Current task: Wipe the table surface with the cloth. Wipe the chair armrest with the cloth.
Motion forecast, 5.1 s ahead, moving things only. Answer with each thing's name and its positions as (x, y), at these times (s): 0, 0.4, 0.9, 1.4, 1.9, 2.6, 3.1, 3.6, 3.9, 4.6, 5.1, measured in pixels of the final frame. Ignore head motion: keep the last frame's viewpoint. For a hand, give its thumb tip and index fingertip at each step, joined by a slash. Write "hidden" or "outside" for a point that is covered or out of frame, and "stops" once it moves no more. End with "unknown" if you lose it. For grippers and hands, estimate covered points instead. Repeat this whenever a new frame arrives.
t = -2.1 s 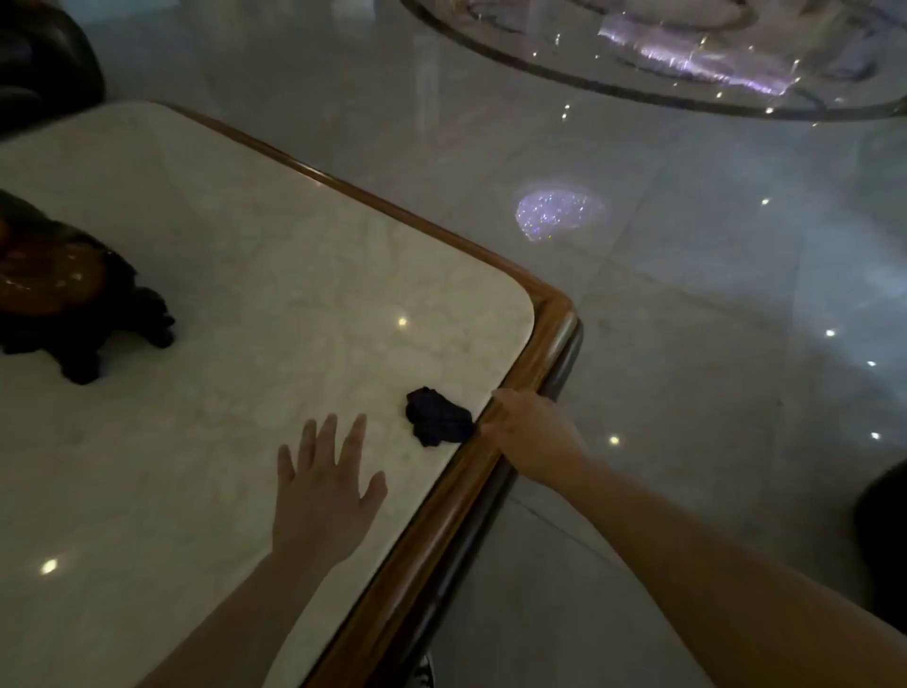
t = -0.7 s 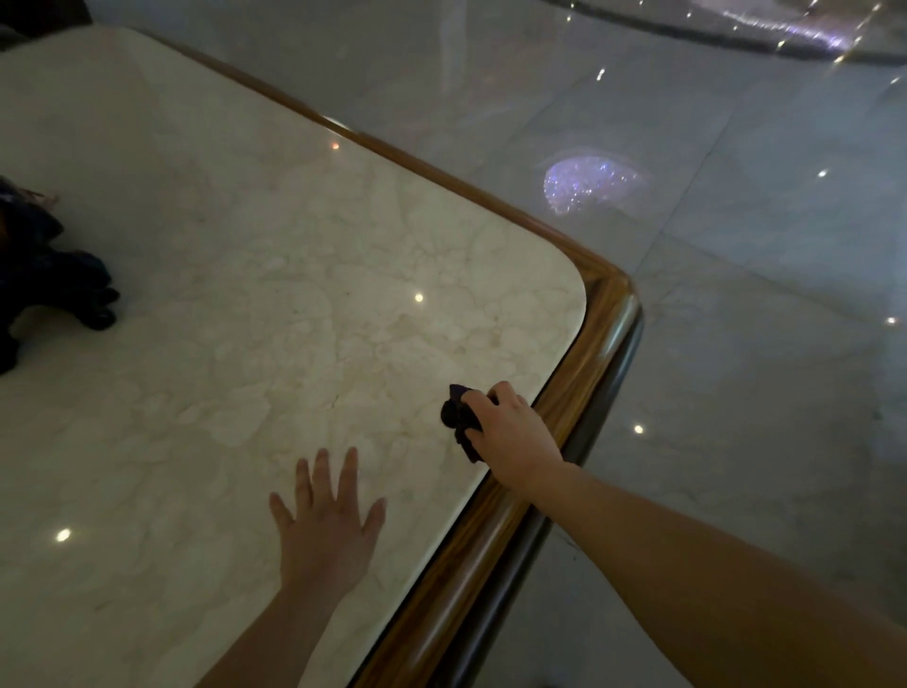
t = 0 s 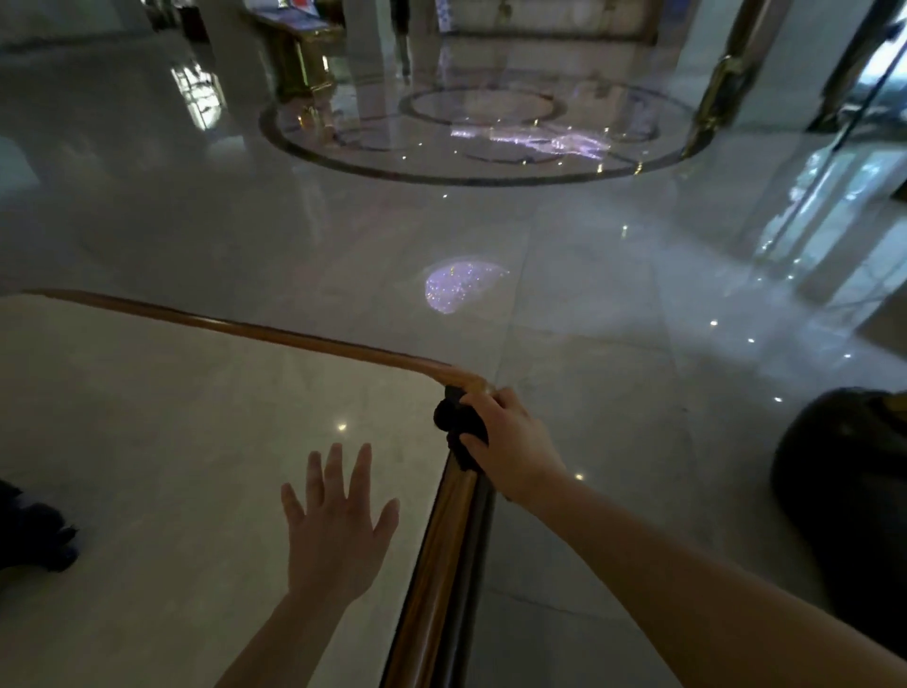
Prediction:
dark navy cloth: (458, 427) (658, 408) outside hidden hidden hidden hidden hidden hidden hidden hidden
left hand: (393, 495)/(361, 444) (561, 459)/(516, 408) outside unknown
right hand: (466, 433)/(463, 402) (662, 421)/(662, 374) outside unknown

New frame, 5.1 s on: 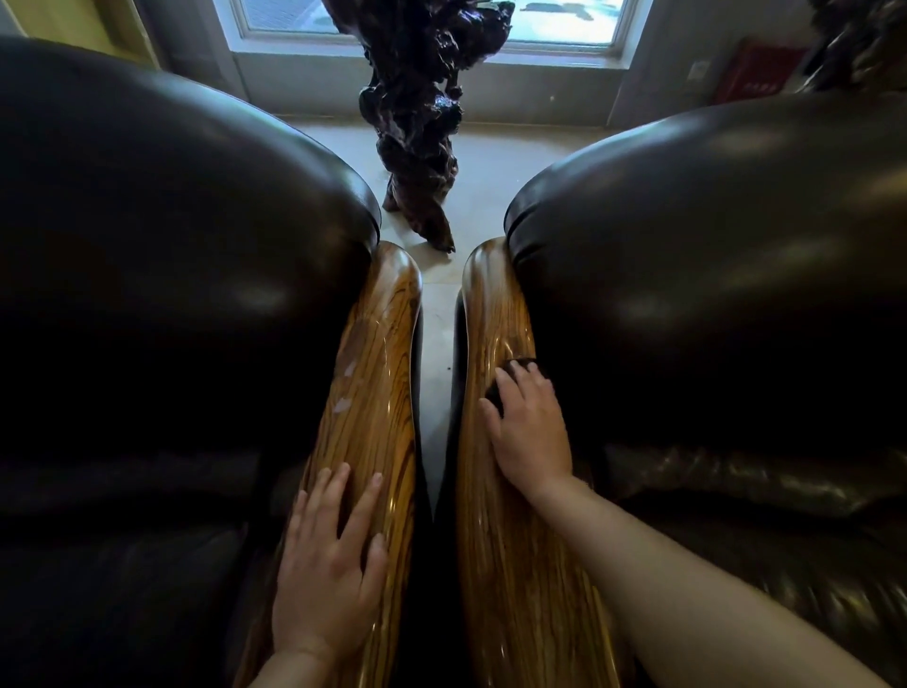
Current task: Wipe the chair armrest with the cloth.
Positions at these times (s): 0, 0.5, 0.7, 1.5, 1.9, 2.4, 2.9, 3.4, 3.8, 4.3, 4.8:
dark navy cloth: (507, 383) (517, 366) (504, 346) (504, 339) (497, 381) (494, 392) (490, 389) (505, 343) (526, 524) (514, 472) (526, 503)
left hand: (378, 535)/(375, 473) (377, 538)/(377, 475) (376, 537)/(376, 476) (400, 505)/(408, 458) (396, 502)/(408, 456) (395, 506)/(409, 458) (391, 503)/(407, 457) (393, 501)/(406, 454) (393, 500)/(405, 454) (397, 505)/(398, 448) (348, 578)/(315, 510)
right hand: (484, 398)/(498, 367) (498, 375)/(515, 348) (480, 353)/(505, 326) (479, 352)/(502, 320) (477, 412)/(470, 379) (459, 430)/(449, 415) (445, 417)/(443, 397) (480, 360)/(489, 335) (478, 580)/(467, 534) (477, 505)/(475, 466) (485, 542)/(488, 500)

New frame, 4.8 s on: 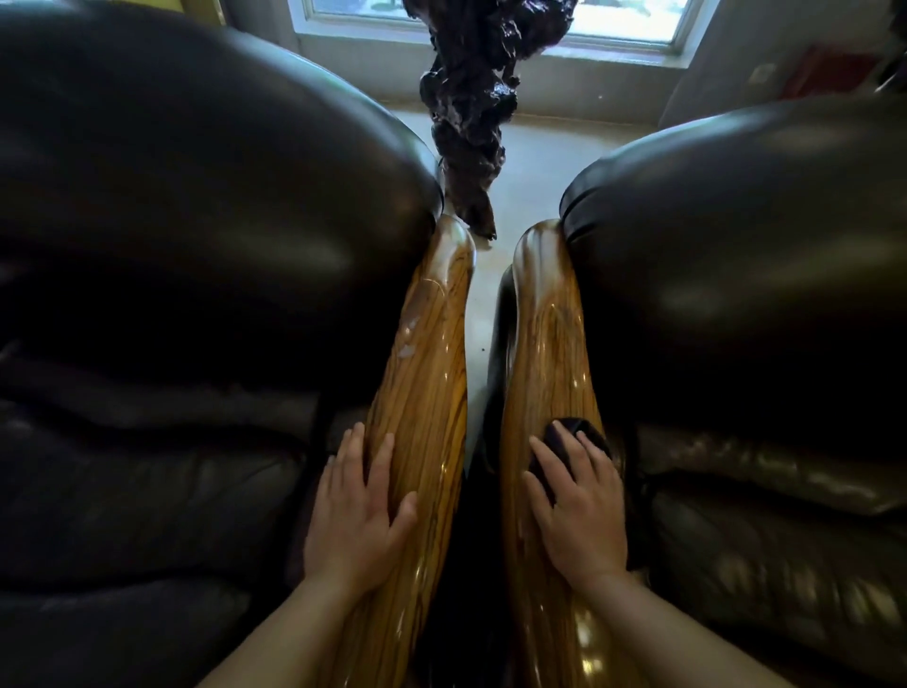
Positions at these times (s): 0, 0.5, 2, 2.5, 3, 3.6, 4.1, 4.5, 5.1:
dark navy cloth: (570, 448) (419, 396) (429, 472) (421, 421) (430, 312) (419, 355) (397, 412) (398, 446) (414, 437)
left hand: (410, 492)/(383, 434) (413, 501)/(405, 443) (405, 501)/(404, 447) (405, 502)/(407, 451) (408, 505)/(408, 448) (404, 497)/(405, 445) (377, 528)/(359, 476) (382, 611)/(368, 527) (369, 652)/(372, 558)
right hand: (531, 477)/(534, 445) (401, 394)/(399, 369) (385, 412)/(377, 387) (367, 374)/(367, 339) (410, 282)/(433, 261) (402, 340)/(420, 305) (383, 402)/(396, 365) (375, 425)/(390, 379) (394, 429)/(419, 380)

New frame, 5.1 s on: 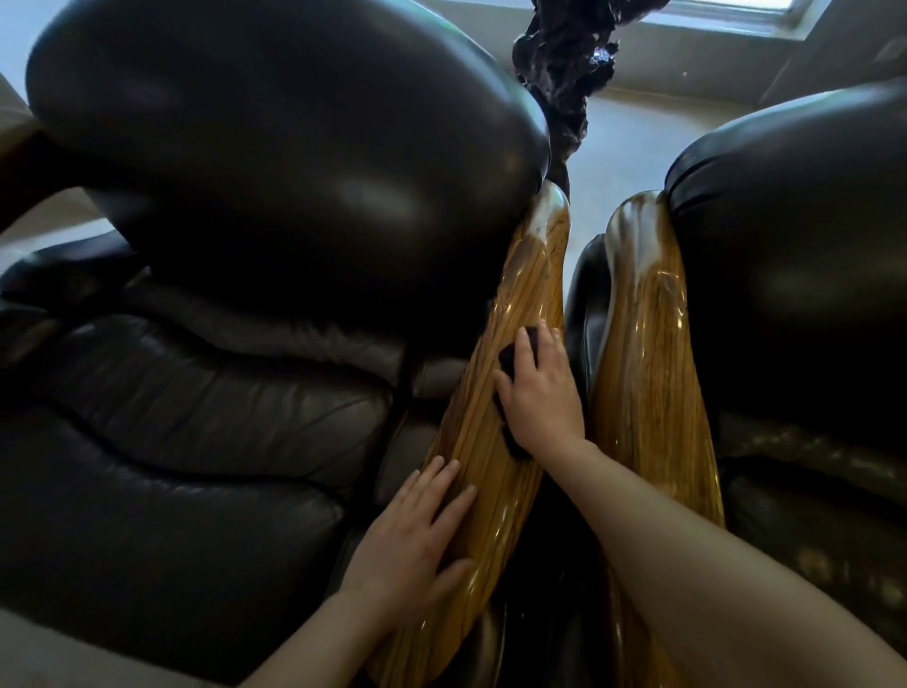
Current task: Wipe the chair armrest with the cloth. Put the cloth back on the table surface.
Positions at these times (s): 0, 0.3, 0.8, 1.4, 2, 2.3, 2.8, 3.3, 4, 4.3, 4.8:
dark navy cloth: (516, 383) (462, 452) (460, 443) (493, 440) (548, 434) (590, 507) outside hidden hidden hidden hidden
left hand: (475, 560)/(478, 482) (440, 609)/(455, 554) (441, 622)/(451, 559) (427, 539)/(423, 467) (412, 584)/(353, 456) outside/(255, 594) unknown
right hand: (498, 373)/(524, 331) (450, 475)/(452, 429) (444, 464)/(453, 413) (486, 449)/(477, 413) (541, 402)/(536, 391) (552, 437)/(547, 376) unknown

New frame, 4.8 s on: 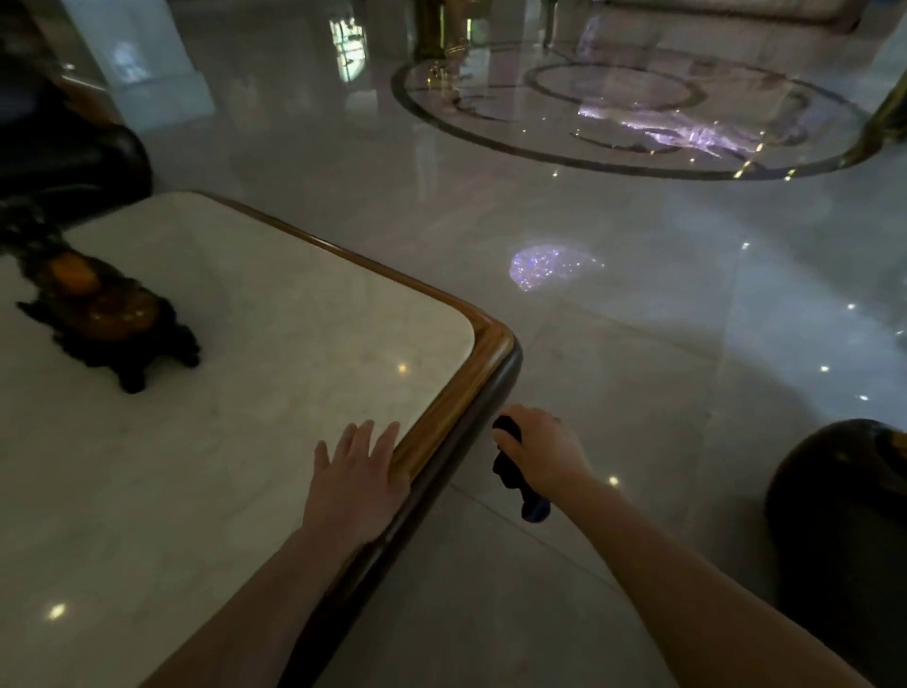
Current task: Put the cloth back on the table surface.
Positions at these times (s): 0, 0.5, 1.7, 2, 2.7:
dark navy cloth: (516, 471) (427, 409) (350, 434) (350, 433) (348, 419)
left hand: (406, 468)/(391, 417) (344, 430)/(325, 398) (330, 478)/(301, 461) (328, 477)/(300, 460) (324, 445)/(300, 423)
right hand: (497, 425)/(504, 433) (404, 384)/(411, 385) (341, 429)/(343, 416) (341, 430)/(344, 412) (350, 393)/(353, 372)

